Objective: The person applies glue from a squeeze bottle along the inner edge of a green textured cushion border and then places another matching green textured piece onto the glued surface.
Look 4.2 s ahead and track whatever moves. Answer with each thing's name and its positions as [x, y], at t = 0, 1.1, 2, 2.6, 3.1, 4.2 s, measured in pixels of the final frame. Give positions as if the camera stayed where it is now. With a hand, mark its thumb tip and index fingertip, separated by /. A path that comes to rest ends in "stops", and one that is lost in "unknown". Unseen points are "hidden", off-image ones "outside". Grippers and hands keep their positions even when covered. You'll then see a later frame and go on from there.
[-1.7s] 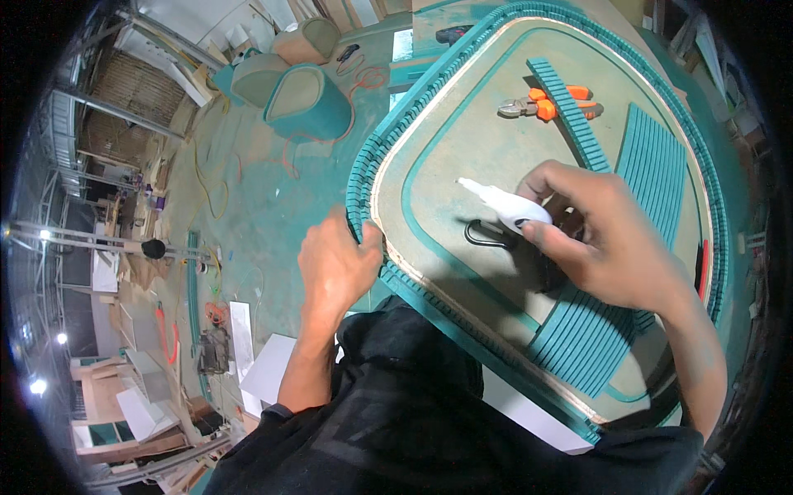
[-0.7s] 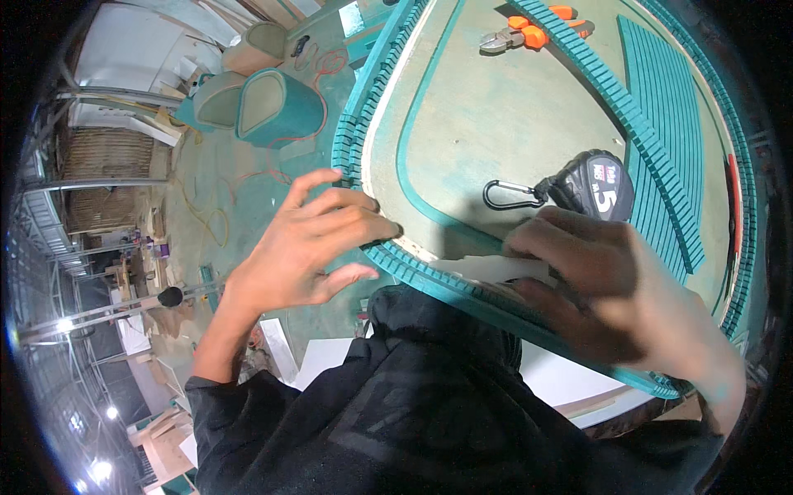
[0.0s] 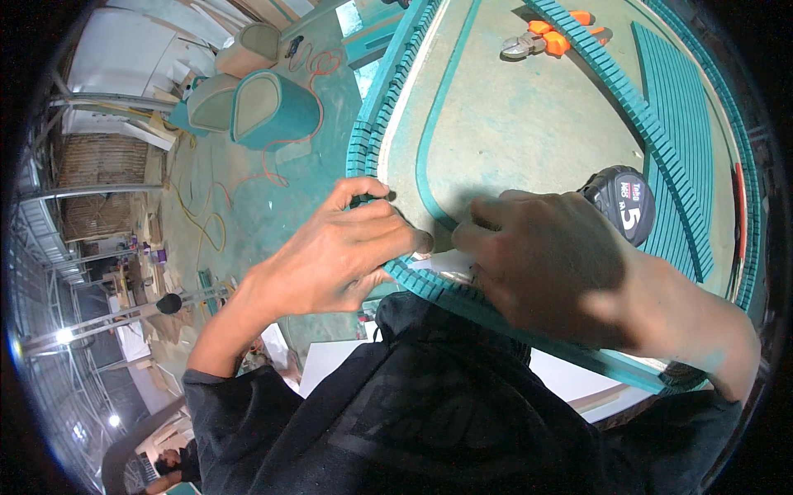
white glue squeeze bottle: [456, 265] [470, 271] [494, 274] [532, 292] [548, 294] [532, 296]
left hand: [386, 278]/[414, 250] [374, 281]/[425, 255] [367, 282]/[410, 263] [399, 316]/[408, 264] [472, 338]/[489, 281] [467, 340]/[476, 292]
right hand: [493, 265]/[487, 255] [505, 278]/[505, 258] [527, 276]/[531, 255] [555, 321]/[562, 300] [568, 309]/[570, 283] [555, 311]/[552, 290]

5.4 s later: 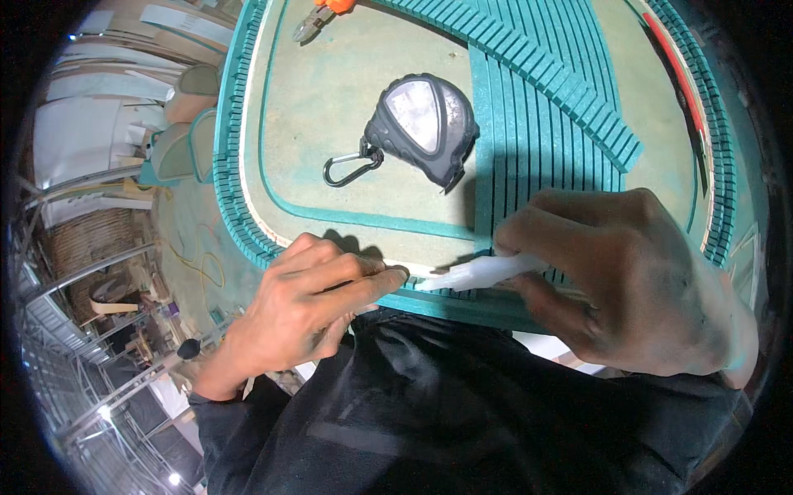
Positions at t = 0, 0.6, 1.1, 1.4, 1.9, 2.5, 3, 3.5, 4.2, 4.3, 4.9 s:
white glue squeeze bottle: [488, 270] [478, 278] [496, 263] [533, 272] [532, 289] [515, 286] [511, 287] [536, 268] [567, 255] [567, 254] [567, 241]
left hand: [359, 306]/[395, 272] [368, 315]/[393, 276] [388, 323]/[406, 275] [400, 318]/[430, 274] [391, 328]/[432, 284] [393, 320]/[431, 281] [391, 324]/[425, 279] [394, 314]/[433, 272] [408, 329]/[451, 266] [416, 332]/[451, 274] [419, 323]/[456, 281]
right hand: [529, 279]/[528, 259] [511, 283]/[515, 273] [523, 268]/[526, 254] [570, 281]/[575, 272] [570, 293]/[576, 286] [555, 294]/[558, 278] [541, 297]/[549, 279] [580, 271]/[578, 262] [594, 276]/[602, 250] [594, 275]/[604, 245] [593, 268]/[603, 236]

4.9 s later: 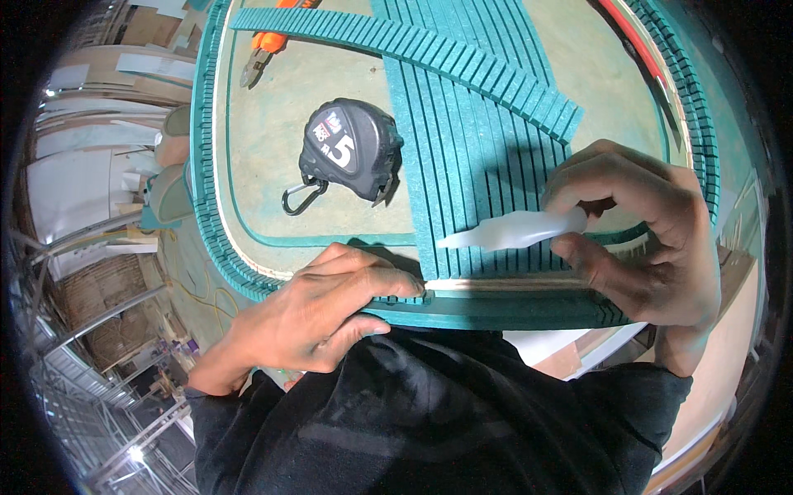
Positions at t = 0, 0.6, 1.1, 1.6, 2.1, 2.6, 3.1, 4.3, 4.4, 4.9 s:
white glue squeeze bottle: [518, 230] [656, 106] [739, 109] [738, 120] [735, 213] [694, 286] [611, 371] outside [498, 3] [526, 9]
large rounded teal furniture base: [446, 136] [400, 133] [369, 95] [402, 71] [400, 88] [427, 104] [369, 65] [391, 78] [390, 77] [396, 86]
left hand: [390, 333]/[417, 289] [359, 331]/[315, 267] [197, 269]/[211, 229] [205, 260]/[213, 213] [205, 257]/[207, 210] [221, 229]/[222, 180] [197, 67]/[220, 43] [221, 174]/[243, 168] [213, 172]/[237, 169] [238, 205]/[251, 201]
right hand: [555, 253]/[556, 217] [677, 141]/[672, 97] [740, 125]/[729, 102] [736, 137]/[715, 113] [730, 221]/[719, 199] [691, 347]/[696, 323] [616, 383]/[610, 342] [528, 23]/[540, 16] [525, 31]/[536, 22] [544, 32]/[553, 17]

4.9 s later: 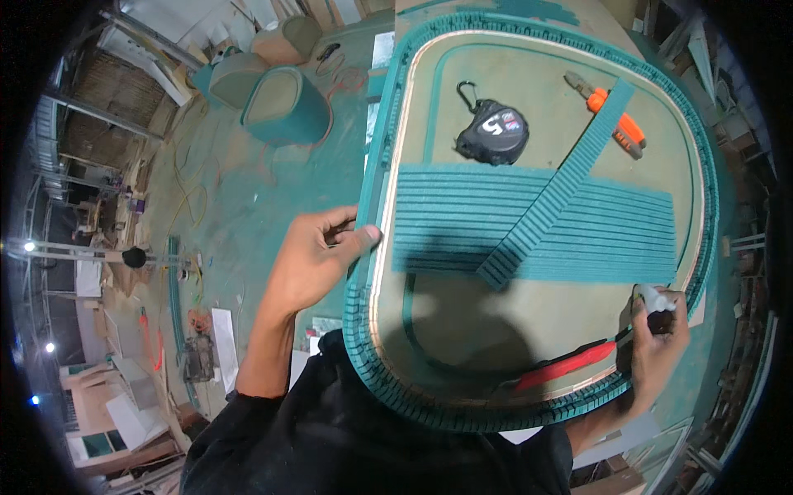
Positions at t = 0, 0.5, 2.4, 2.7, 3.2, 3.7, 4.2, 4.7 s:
large rounded teal furniture base: [527, 223] [531, 218] [560, 236] stops
left hand: [371, 220]/[376, 220] [366, 243]/[369, 229] [293, 143]/[290, 148] [316, 132]/[316, 133] [296, 143]/[294, 148] [321, 52]/[322, 52] outside outside
right hand: [643, 302]/[655, 299] [634, 298]/[651, 285] [371, 257]/[369, 270] [344, 155]/[353, 170] [378, 34]/[389, 33] [372, 30]/[377, 36] outside outside

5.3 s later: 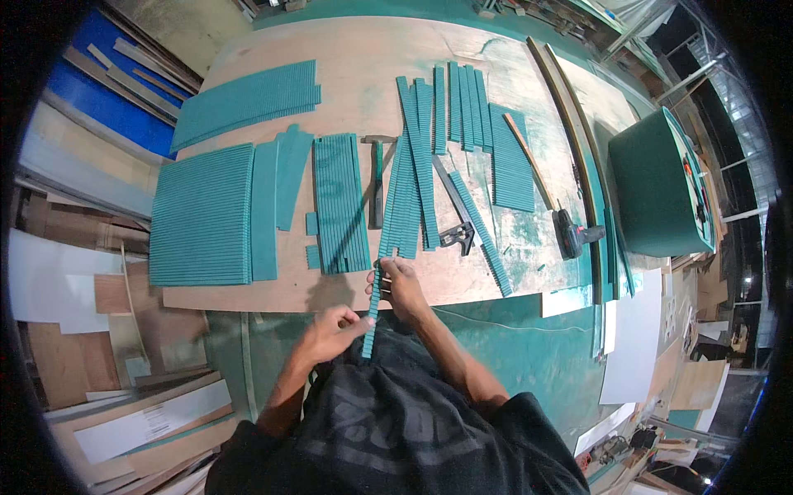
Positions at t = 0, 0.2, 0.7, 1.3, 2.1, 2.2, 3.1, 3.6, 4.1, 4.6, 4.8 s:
long narrow teal ribbed strip: [385, 241] [403, 274] [449, 348] [575, 325] [693, 256] [694, 251] [690, 225] [689, 234] [683, 250] [708, 238] [708, 238]
left hand: [369, 322]/[356, 324] [353, 237]/[365, 251] [424, 251]/[422, 253] [559, 231]/[550, 215] [695, 205]/[688, 188] [700, 203]/[693, 186] [704, 188]/[698, 171] [690, 183]/[682, 165] [674, 186]/[667, 169] [700, 239]/[697, 233] [700, 239]/[698, 236]
right hand: [383, 259]/[376, 265] [408, 276]/[396, 284] [474, 405]/[463, 403] [587, 407]/[586, 395] [701, 309]/[702, 305] [703, 302]/[703, 297] [712, 244]/[711, 238] [711, 241]/[709, 236] [708, 247]/[707, 246] stops

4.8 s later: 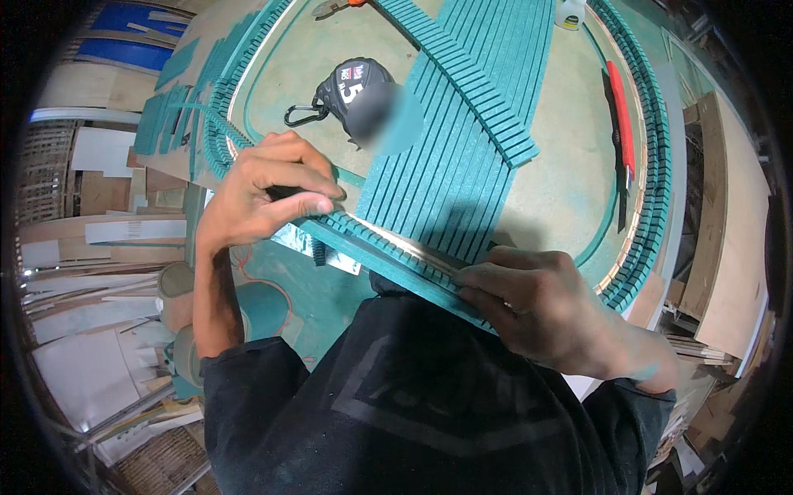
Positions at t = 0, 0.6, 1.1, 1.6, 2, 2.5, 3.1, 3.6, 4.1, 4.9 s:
long narrow teal ribbed strip: [330, 219] [347, 231] [374, 234] [374, 239] [361, 230] [353, 227] [346, 228] [364, 235] [376, 237] [374, 240]
left hand: [329, 208]/[330, 194] [341, 223]/[338, 213] [352, 217]/[355, 210] [347, 225]/[346, 220] [345, 228]/[343, 215] [340, 225]/[337, 215] [335, 215]/[333, 212] [347, 228]/[350, 218] [358, 220]/[357, 211] [350, 225]/[350, 210]
right hand: [484, 300]/[471, 286] [498, 312]/[479, 293] [509, 310]/[495, 299] [516, 315]/[495, 292] [518, 307]/[499, 286] [503, 318]/[486, 291] [509, 296]/[483, 282] [511, 318]/[496, 299] [505, 326]/[499, 299] [486, 327]/[497, 298]

